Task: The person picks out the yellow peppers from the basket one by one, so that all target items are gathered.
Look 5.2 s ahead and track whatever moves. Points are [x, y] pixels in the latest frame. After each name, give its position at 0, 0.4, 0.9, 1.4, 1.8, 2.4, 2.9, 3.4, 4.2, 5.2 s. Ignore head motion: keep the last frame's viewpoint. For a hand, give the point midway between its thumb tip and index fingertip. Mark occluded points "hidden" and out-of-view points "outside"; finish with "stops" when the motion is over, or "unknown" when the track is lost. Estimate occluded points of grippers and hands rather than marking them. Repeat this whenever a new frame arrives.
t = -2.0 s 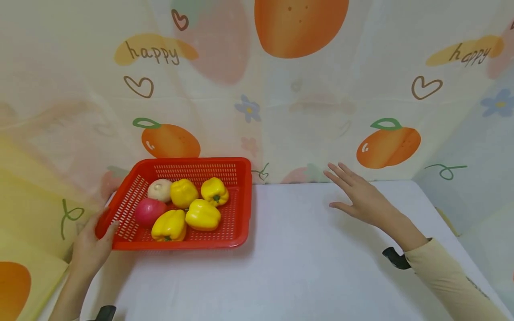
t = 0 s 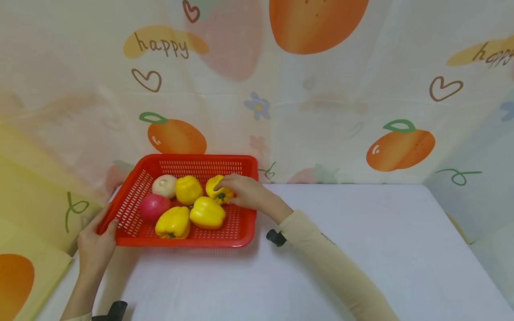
yellow bell pepper: [219, 189] [218, 189] [216, 189] [215, 189] [216, 190] [215, 190] [217, 187] [222, 180] [262, 167] [294, 182]
right hand: [217, 197] [217, 197] [211, 199] [206, 197] [208, 196] [211, 186] [215, 185] [220, 179] [260, 166] [292, 178]

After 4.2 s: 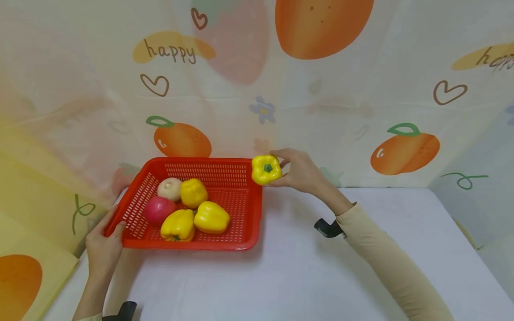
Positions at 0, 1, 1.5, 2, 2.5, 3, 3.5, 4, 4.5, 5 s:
yellow bell pepper: [267, 169] [298, 185] stops
right hand: [264, 169] [296, 182] [296, 181] [299, 178] [292, 171] [269, 173] [246, 176] [220, 184] [199, 200] [190, 216]

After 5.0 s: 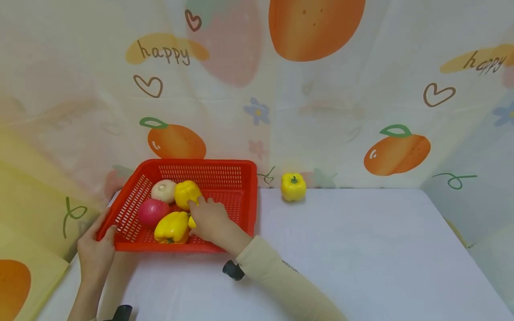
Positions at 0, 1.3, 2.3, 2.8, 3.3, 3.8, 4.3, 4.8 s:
yellow bell pepper: [203, 220] [206, 219] [215, 209] [230, 196] [255, 183] [283, 175] [320, 171] [332, 184]
right hand: [185, 218] [195, 216] [204, 208] [219, 196] [244, 182] [273, 175] [309, 171] [325, 182]

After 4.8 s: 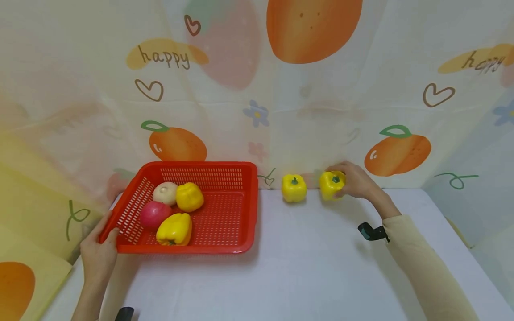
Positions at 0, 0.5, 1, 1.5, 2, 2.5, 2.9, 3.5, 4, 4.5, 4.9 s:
right hand: [325, 183] [327, 185] [327, 183] [316, 175] [285, 180] [245, 191] [209, 206] [185, 220] [172, 228] [156, 240] [164, 236]

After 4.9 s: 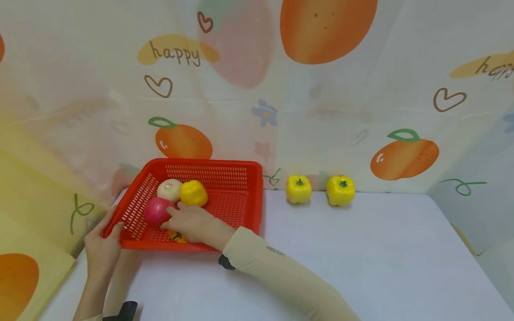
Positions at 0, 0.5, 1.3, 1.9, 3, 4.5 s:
yellow bell pepper: [181, 229] [191, 226] [217, 213] [232, 202] [279, 179] [375, 173]
right hand: [168, 233] [183, 227] [207, 216] [225, 203] [273, 180] [368, 174]

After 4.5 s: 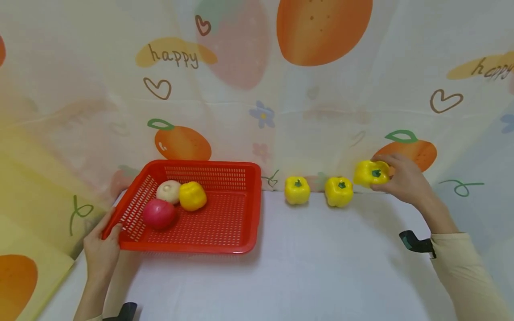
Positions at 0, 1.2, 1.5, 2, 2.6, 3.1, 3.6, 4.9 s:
yellow bell pepper: [372, 174] [374, 193] stops
right hand: [366, 175] [372, 190] [375, 188] [369, 178] [330, 175] [291, 174] [249, 177] [170, 199]

